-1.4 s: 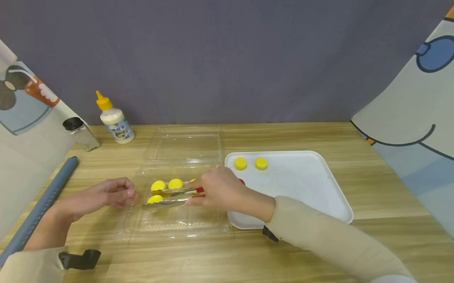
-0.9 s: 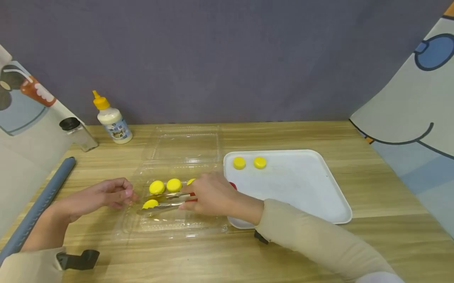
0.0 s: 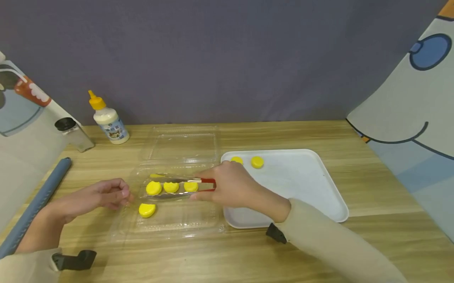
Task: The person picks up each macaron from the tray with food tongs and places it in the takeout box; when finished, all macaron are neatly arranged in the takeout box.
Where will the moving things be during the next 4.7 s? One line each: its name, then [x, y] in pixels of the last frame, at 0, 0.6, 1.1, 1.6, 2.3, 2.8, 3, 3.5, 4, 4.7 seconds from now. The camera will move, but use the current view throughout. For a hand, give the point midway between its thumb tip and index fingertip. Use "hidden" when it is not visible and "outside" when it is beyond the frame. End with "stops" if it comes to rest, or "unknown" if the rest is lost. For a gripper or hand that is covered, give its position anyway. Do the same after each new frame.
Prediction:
metal food tongs with red handles: [196, 187] [249, 169] [281, 165] [294, 168] [291, 169] [292, 168] [294, 167] [287, 163] [261, 170] [220, 187]
yellow macaron: [257, 162] [257, 162] [257, 162] [257, 162] [259, 160] [260, 157] [260, 155] [249, 152] [218, 165] [178, 192]
right hand: [192, 189] [245, 171] [283, 167] [296, 170] [288, 172] [291, 170] [292, 169] [285, 166] [256, 173] [214, 191]

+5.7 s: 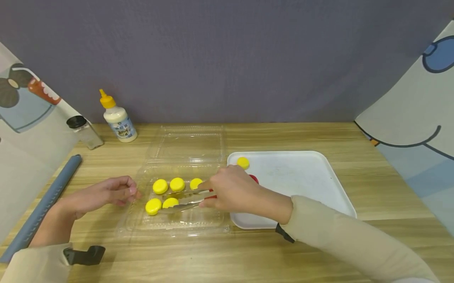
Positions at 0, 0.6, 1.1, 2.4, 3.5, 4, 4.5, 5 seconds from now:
metal food tongs with red handles: [209, 196] [208, 195] [223, 179] [279, 163] [276, 167] [278, 168] [284, 165] [279, 167]
right hand: [200, 201] [200, 199] [217, 181] [276, 164] [273, 170] [275, 170] [280, 167] [274, 169]

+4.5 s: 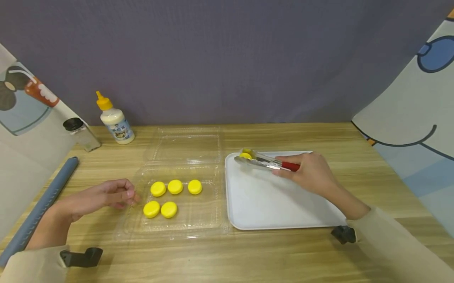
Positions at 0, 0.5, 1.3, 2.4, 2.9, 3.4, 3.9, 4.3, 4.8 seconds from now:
metal food tongs with red handles: [280, 165] [275, 167] [237, 189] [224, 197] [224, 198] [238, 187] [266, 170] [300, 162] [346, 164]
yellow macaron: [245, 156] [234, 158] [196, 191] [188, 206] [190, 208] stops
right hand: [277, 167] [270, 169] [231, 193] [217, 202] [216, 202] [233, 189] [264, 169] [299, 157] [347, 158]

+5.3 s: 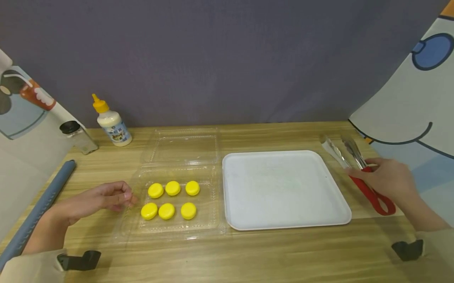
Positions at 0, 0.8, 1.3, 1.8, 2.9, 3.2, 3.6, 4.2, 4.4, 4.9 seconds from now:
right hand: [363, 168] [360, 177] [360, 175] [361, 176] [357, 163] [322, 150] [270, 149] [226, 151] [221, 150] [219, 146]

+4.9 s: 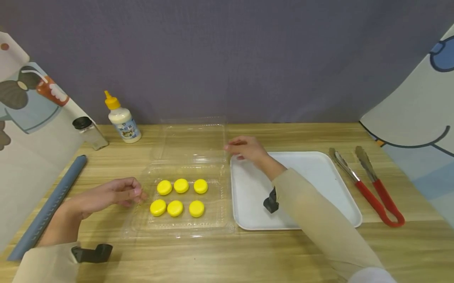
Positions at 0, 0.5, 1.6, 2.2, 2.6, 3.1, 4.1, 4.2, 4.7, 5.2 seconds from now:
right hand: [228, 145] [228, 138] [230, 124] [231, 135] [233, 154] [237, 190] [239, 207] [239, 215] [239, 228] [239, 218]

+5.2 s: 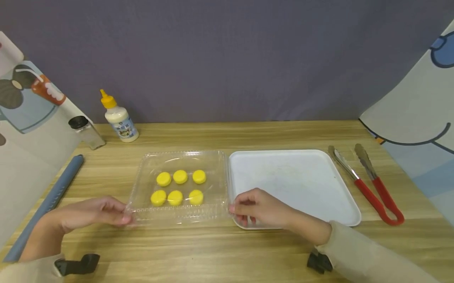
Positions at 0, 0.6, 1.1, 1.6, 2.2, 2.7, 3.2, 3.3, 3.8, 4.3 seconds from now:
left hand: [130, 222] [131, 215] [129, 216] [129, 216] [128, 217] [127, 214] [127, 212] [126, 213] [129, 216] [127, 210]

